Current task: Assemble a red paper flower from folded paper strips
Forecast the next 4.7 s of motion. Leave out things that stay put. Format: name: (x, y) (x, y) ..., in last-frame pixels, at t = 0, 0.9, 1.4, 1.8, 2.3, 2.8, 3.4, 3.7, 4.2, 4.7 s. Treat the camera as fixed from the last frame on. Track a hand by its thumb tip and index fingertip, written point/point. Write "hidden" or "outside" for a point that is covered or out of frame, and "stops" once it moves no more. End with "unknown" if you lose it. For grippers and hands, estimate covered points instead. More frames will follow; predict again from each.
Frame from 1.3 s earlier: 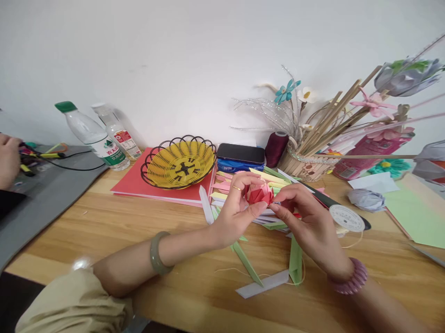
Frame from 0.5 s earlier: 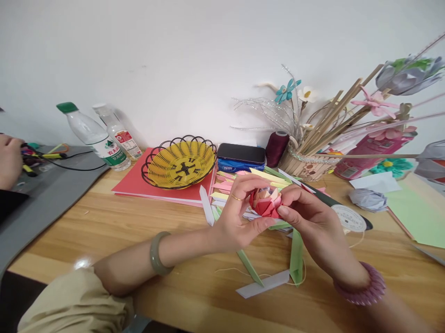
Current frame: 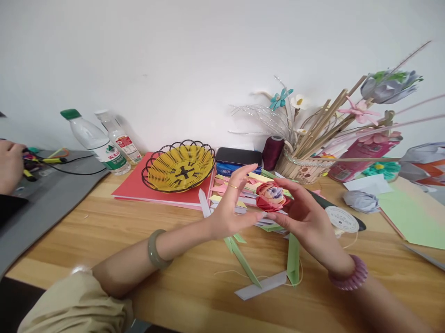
red layered paper flower: (272, 196) (215, 255) (217, 259) (219, 259) (222, 249) (225, 253) (228, 258) (231, 253) (238, 241) (238, 232)
left hand: (266, 215)/(257, 169) (210, 263)/(222, 243) (200, 258)/(204, 244) (209, 272)/(224, 255) (220, 261)/(229, 246) (218, 250)/(222, 253) (229, 257)/(228, 249) (232, 252)/(228, 245) (236, 239)/(235, 237) (236, 228)/(238, 230)
right hand: (269, 211)/(272, 181) (256, 219)/(249, 206) (246, 258)/(249, 257) (237, 274)/(240, 256) (230, 257)/(234, 253) (240, 251)/(227, 249) (239, 256)/(233, 254) (237, 254)/(238, 248) (244, 236)/(245, 243) (247, 231)/(245, 236)

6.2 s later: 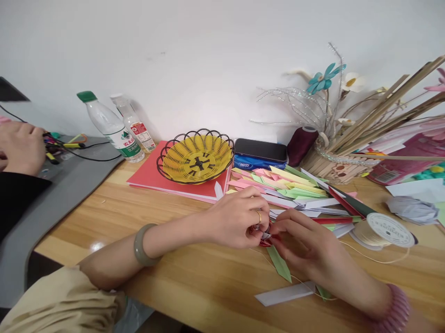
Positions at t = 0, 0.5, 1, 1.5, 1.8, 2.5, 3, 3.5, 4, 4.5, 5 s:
red layered paper flower: (265, 237) (268, 235) (267, 235) (268, 231) stops
left hand: (263, 227)/(260, 231) (265, 232)/(260, 232) (262, 229)/(261, 233) (263, 229)/(260, 228) (265, 230)/(261, 227) (264, 226)/(265, 223) (265, 227)/(268, 230) (263, 235)/(258, 235) (260, 235)/(255, 234) (268, 230)/(260, 230) (266, 228)/(261, 229)
right hand: (276, 236)/(270, 239) (275, 237)/(275, 246) (273, 235)/(272, 242) (276, 236)/(273, 242) (278, 240)/(273, 243) (283, 232)/(273, 224) (280, 232)/(272, 226) (278, 236)/(273, 237) (276, 236)/(276, 239) (275, 238)/(270, 236) (272, 238)/(267, 233)

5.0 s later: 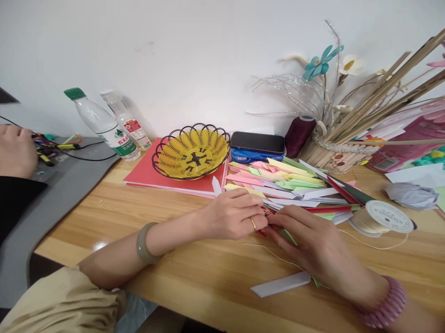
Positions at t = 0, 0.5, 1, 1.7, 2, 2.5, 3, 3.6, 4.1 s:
red layered paper flower: (266, 220) (263, 225) (264, 220) (265, 219) (262, 218) (261, 216) (258, 210) (264, 211) (267, 212)
left hand: (265, 220)/(260, 221) (264, 217)/(261, 219) (257, 226)/(256, 224) (260, 225)/(259, 223) (256, 221)/(259, 222) (256, 217)/(252, 216) (260, 209)/(265, 182) (280, 231)/(273, 198) (283, 232)/(278, 198)
right hand: (271, 229)/(266, 225) (271, 232)/(266, 227) (275, 232)/(268, 229) (271, 232)/(266, 233) (268, 231)/(264, 231) (267, 225)/(260, 224) (274, 222)/(270, 225) (279, 215)/(279, 217) (282, 221)/(283, 216)

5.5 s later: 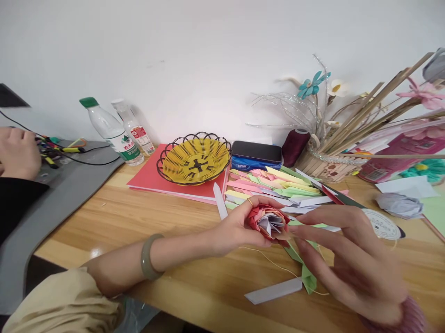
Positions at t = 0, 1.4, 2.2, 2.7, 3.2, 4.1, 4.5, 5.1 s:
red layered paper flower: (268, 222) (261, 219) (263, 232) (264, 241) (266, 243) (263, 244) (261, 242) (259, 244)
left hand: (279, 250)/(281, 208) (279, 222)/(272, 209) (269, 242)/(270, 220) (268, 231)/(266, 233) (270, 240)/(262, 239) (265, 237)/(264, 240) (262, 232)/(262, 237) (259, 235)/(254, 233)
right hand: (302, 232)/(294, 231) (297, 225)/(283, 222) (285, 242)/(269, 236) (275, 239)/(267, 244) (274, 239)/(266, 241) (272, 235)/(271, 241) (274, 237)/(269, 241) (263, 236)/(271, 248)

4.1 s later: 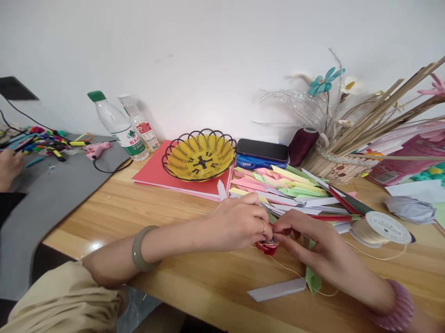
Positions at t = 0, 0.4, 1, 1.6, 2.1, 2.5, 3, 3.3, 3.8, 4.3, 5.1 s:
red layered paper flower: (268, 243) (266, 240) (264, 243) (259, 233) (267, 201) (263, 201) (265, 206) (265, 207) (265, 207) (263, 203) (266, 228)
left hand: (270, 236)/(269, 239) (267, 231)/(266, 235) (264, 234)/(258, 232) (264, 198)/(267, 197) (270, 197)/(270, 188) (275, 214)/(263, 189) (279, 219)/(264, 195) (278, 221)/(264, 197) (277, 221)/(261, 198) (268, 210)/(258, 193) (267, 219)/(268, 223)
right hand: (278, 234)/(276, 240) (280, 237)/(274, 240) (269, 235)/(276, 247) (277, 246)/(267, 245) (291, 215)/(290, 213) (282, 207)/(277, 208) (280, 208)/(274, 206) (280, 211)/(276, 211) (281, 209)/(279, 222) (276, 212)/(274, 207) (271, 220)/(267, 226)

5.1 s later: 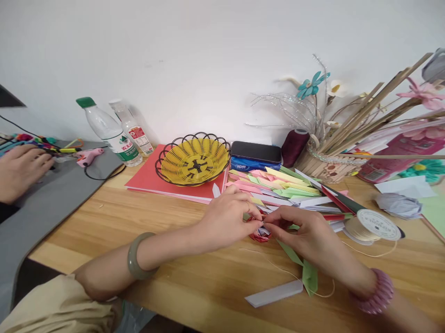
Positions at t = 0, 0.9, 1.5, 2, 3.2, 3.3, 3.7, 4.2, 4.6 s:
red layered paper flower: (261, 230) (259, 230) (259, 230) (259, 228) (261, 221) stops
left hand: (262, 221)/(263, 226) (260, 218)/(260, 220) (260, 216)/(257, 221) (260, 217)/(259, 219) (277, 249)/(269, 190) (275, 244)/(273, 197) (271, 238)/(273, 193) stops
right hand: (266, 222)/(263, 229) (269, 221)/(265, 225) (268, 218)/(268, 227) (269, 219)/(267, 222) (276, 215)/(275, 220) (275, 219)/(271, 219) stops

